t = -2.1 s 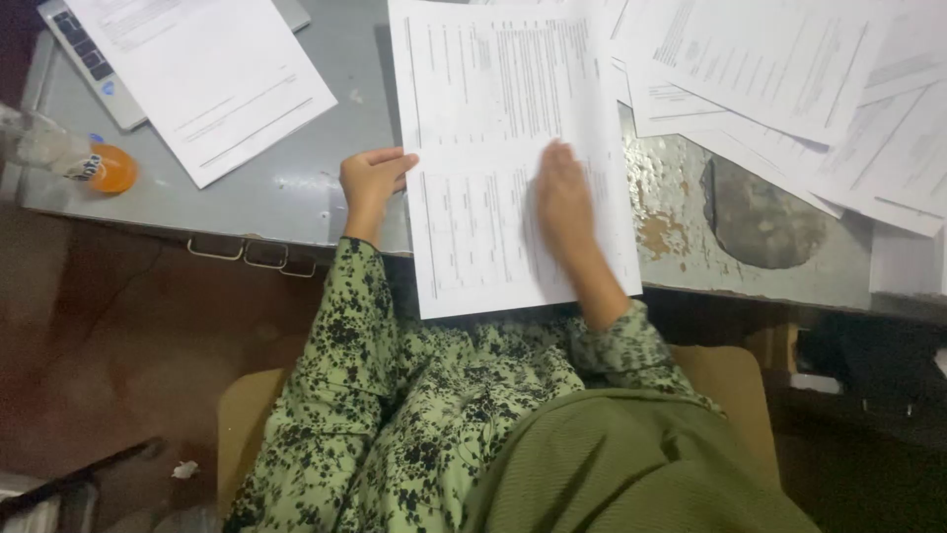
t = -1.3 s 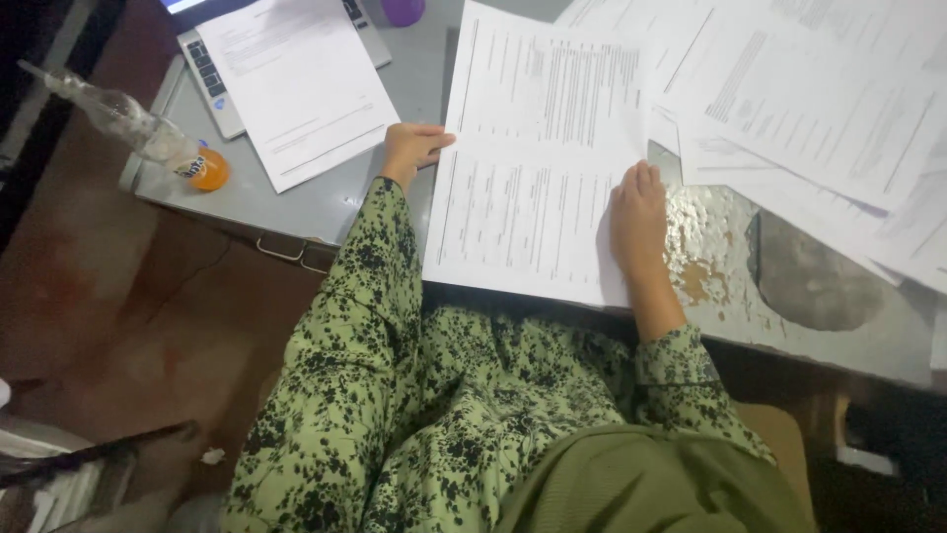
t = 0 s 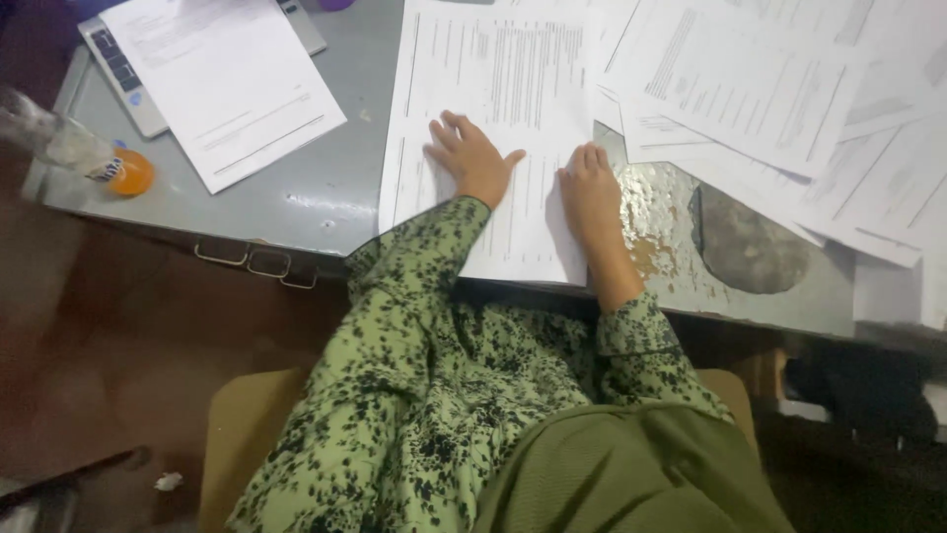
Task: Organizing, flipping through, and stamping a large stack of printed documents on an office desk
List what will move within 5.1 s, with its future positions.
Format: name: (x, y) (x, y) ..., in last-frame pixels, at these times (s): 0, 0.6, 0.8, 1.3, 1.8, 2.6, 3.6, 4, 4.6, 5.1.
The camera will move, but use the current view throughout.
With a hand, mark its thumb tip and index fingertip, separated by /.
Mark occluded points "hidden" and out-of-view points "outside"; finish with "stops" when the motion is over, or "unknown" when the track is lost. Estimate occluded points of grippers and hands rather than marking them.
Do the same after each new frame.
set of printed sheets: (491, 141) (482, 145) (480, 148) (476, 145) (459, 163) (458, 173) (457, 170) (454, 177) (456, 173) (533, 221)
left hand: (523, 156)/(459, 124) (562, 174)/(564, 154) (574, 174)/(570, 146) (586, 189)/(572, 145) (563, 223)/(557, 178) (555, 227)/(540, 178) (554, 225)/(539, 176) (537, 219)/(537, 182) (554, 221)/(544, 178) (549, 316)/(576, 284)
right hand: (560, 171)/(577, 148) (562, 183)/(573, 159) (562, 203)/(572, 181) (553, 292)/(569, 267) (567, 286)/(577, 261) (573, 117)/(579, 122) (563, 122)/(575, 125) (556, 202)/(574, 199) (552, 265)/(566, 258) (627, 293)/(586, 322)

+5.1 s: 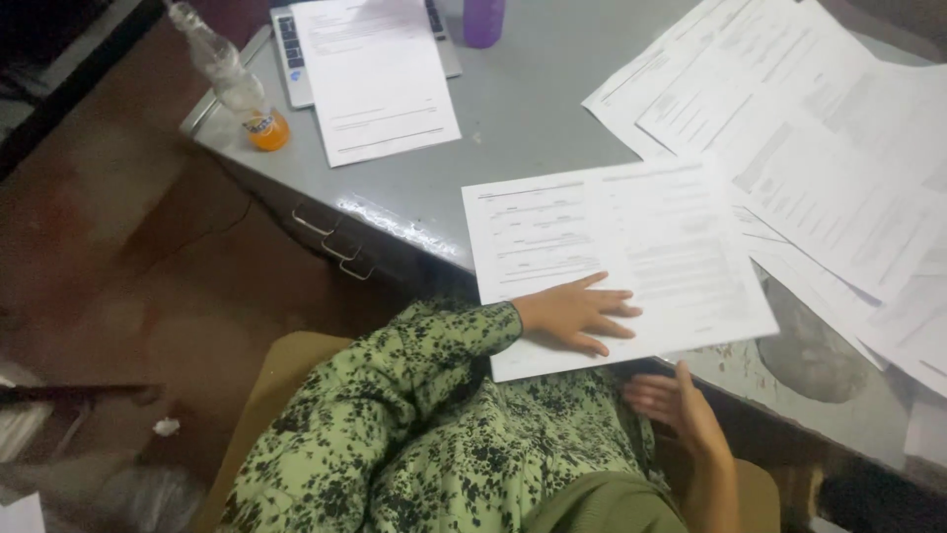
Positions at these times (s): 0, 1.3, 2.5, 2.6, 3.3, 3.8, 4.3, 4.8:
set of printed sheets: (614, 266) (580, 230) (579, 218) (579, 218) (580, 220) (573, 205) (558, 184) (556, 183)
left hand: (610, 357)/(637, 338) (471, 236)/(476, 273) (507, 313)/(509, 293) (506, 315)/(508, 295) (513, 307)/(506, 296) (472, 244)/(468, 233) (453, 204)/(452, 196) (456, 210)/(446, 200)
right hand: (684, 361)/(631, 380) (549, 313)/(533, 286) (515, 320)/(520, 282) (513, 320)/(520, 281) (507, 326)/(522, 278) (620, 302)/(600, 275) (592, 289)/(571, 260) (571, 294)/(561, 267)

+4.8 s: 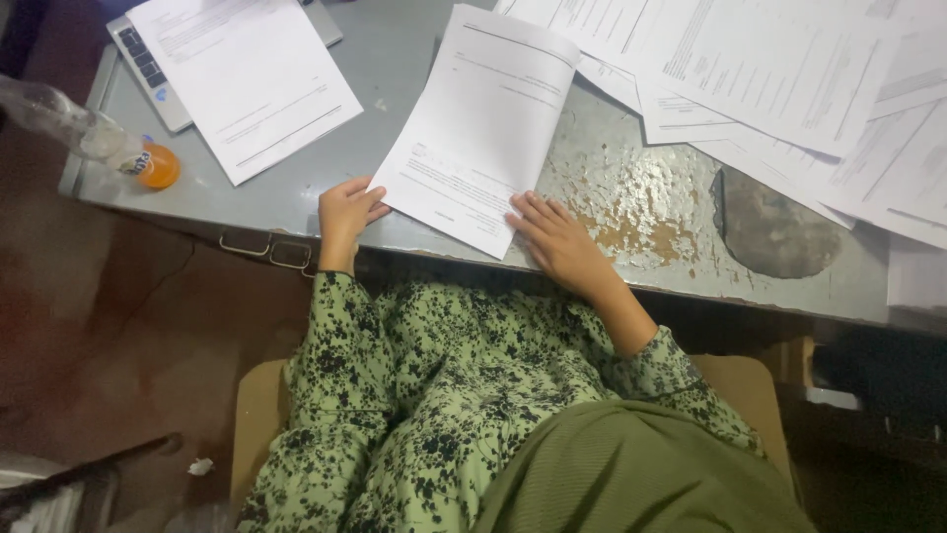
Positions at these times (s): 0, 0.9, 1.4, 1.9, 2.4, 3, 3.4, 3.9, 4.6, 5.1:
set of printed sheets: (476, 130) (488, 124) (477, 130) (477, 128) (482, 140) (478, 145) (470, 149) (457, 143) (490, 187) (475, 179)
wooden block: hidden outside outside (487, 232) (620, 98) (551, 176) (580, 104) (501, 204) (403, 211) (362, 143)
left hand: (383, 189)/(372, 180) (491, 252)/(501, 231) (477, 259)/(487, 240) (478, 259)/(447, 206) (483, 253)/(459, 200) (489, 263)/(486, 239) (485, 262)/(485, 244) (436, 247)/(431, 228) (424, 260)/(410, 238) (403, 259)/(398, 240)
right hand: (523, 243)/(505, 219) (531, 291)/(515, 252) outside (473, 261)/(461, 238) (614, 115)/(601, 103) (529, 214)/(536, 169) (577, 120)/(572, 90) (496, 205)/(490, 193) (423, 230)/(411, 223) (399, 162)/(392, 155)

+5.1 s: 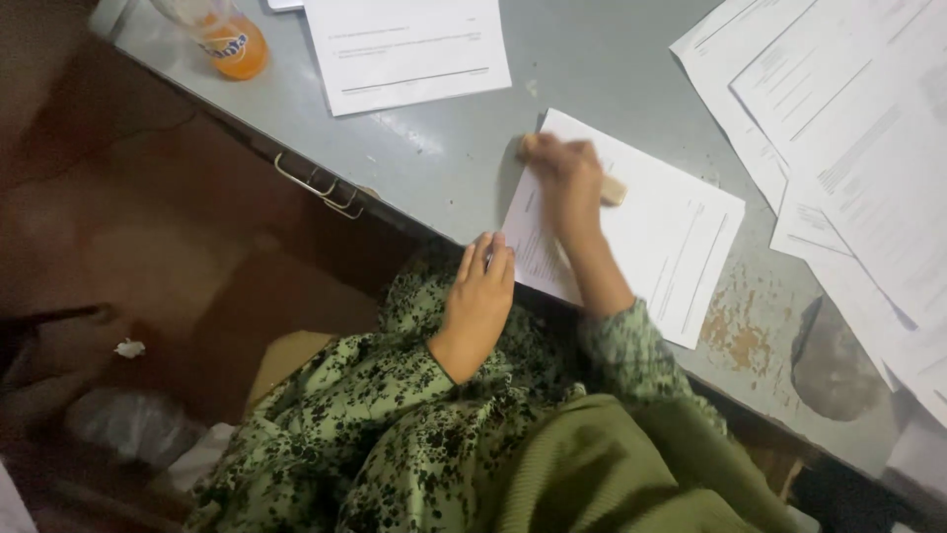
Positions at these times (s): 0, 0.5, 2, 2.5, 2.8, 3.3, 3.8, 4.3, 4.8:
set of printed sheets: (624, 225) (622, 228) (632, 216) (625, 217) (644, 216) (625, 220) (619, 203) (617, 211) (613, 209)
wooden block: (574, 170) (559, 233) (732, 270) (702, 263) (775, 298) (639, 285) (512, 248) (540, 272) (528, 250)
left hand: (504, 272)/(508, 251) (506, 276)/(506, 262) (527, 282)/(532, 248) (518, 285)/(525, 250) (525, 280)/(536, 233) (545, 334)/(570, 292) (558, 281)/(545, 261) (529, 319)/(525, 279) (527, 310)/(538, 267)
right hand: (533, 158)/(528, 148) (507, 220)/(504, 209) (589, 221)/(599, 190) (695, 256)/(705, 238) (768, 279)/(794, 268) (590, 282)/(568, 284) (486, 262)/(517, 248) (513, 273)/(505, 252) (499, 253)/(498, 231)

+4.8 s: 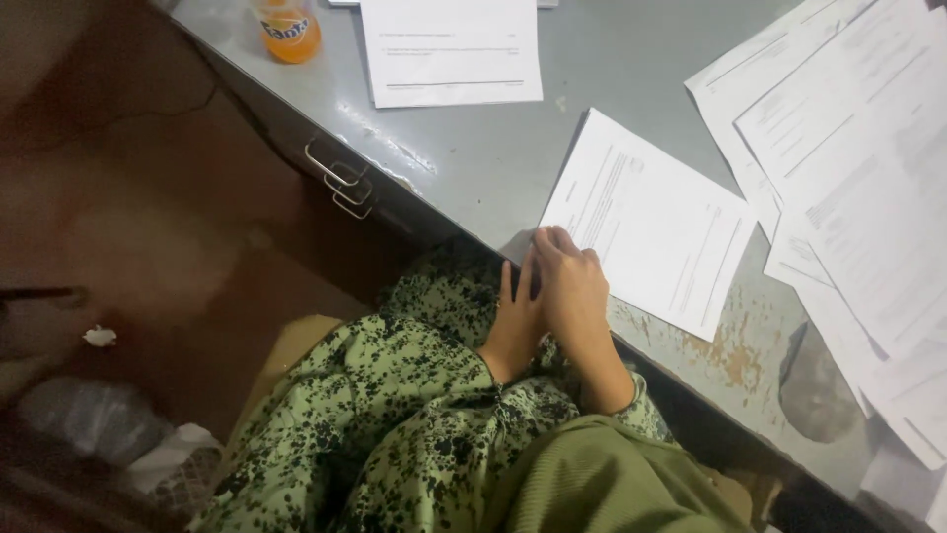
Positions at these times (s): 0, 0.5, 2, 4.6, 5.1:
set of printed sheets: (645, 222) (647, 212) (686, 289) (475, 17) (453, 0)
wooden block: (562, 255) (584, 174) hidden (761, 372) (761, 372)
left hand: (553, 314)/(569, 272) (553, 289)/(560, 263) (551, 282)/(560, 286) unknown
right hand: (534, 255)/(535, 234) (573, 173)/(571, 165) (767, 304)/(788, 297) (458, 127)/(476, 109) (446, 109)/(458, 110)

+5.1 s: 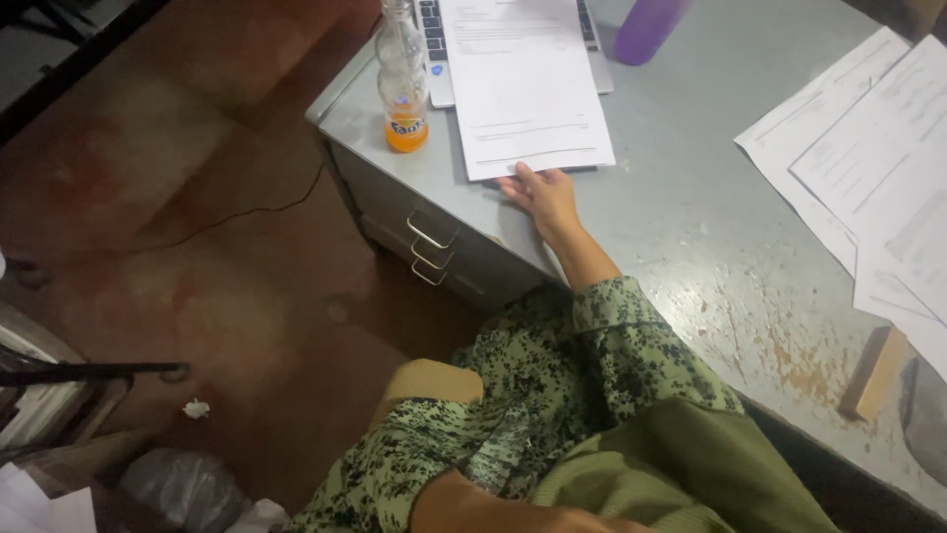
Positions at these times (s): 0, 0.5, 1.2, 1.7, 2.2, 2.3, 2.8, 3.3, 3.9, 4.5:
set of printed sheets: (525, 77) (546, 88) stops
wooden block: (874, 373) (874, 373) outside outside hidden hidden hidden hidden hidden hidden
right hand: (520, 163)/(528, 166) (715, 267)/(714, 260) outside outside (781, 191)/(841, 165) (788, 188)/(835, 180) (814, 181)/(889, 193) (788, 181)/(873, 178) (787, 170)/(883, 178) (817, 180)/(900, 175)

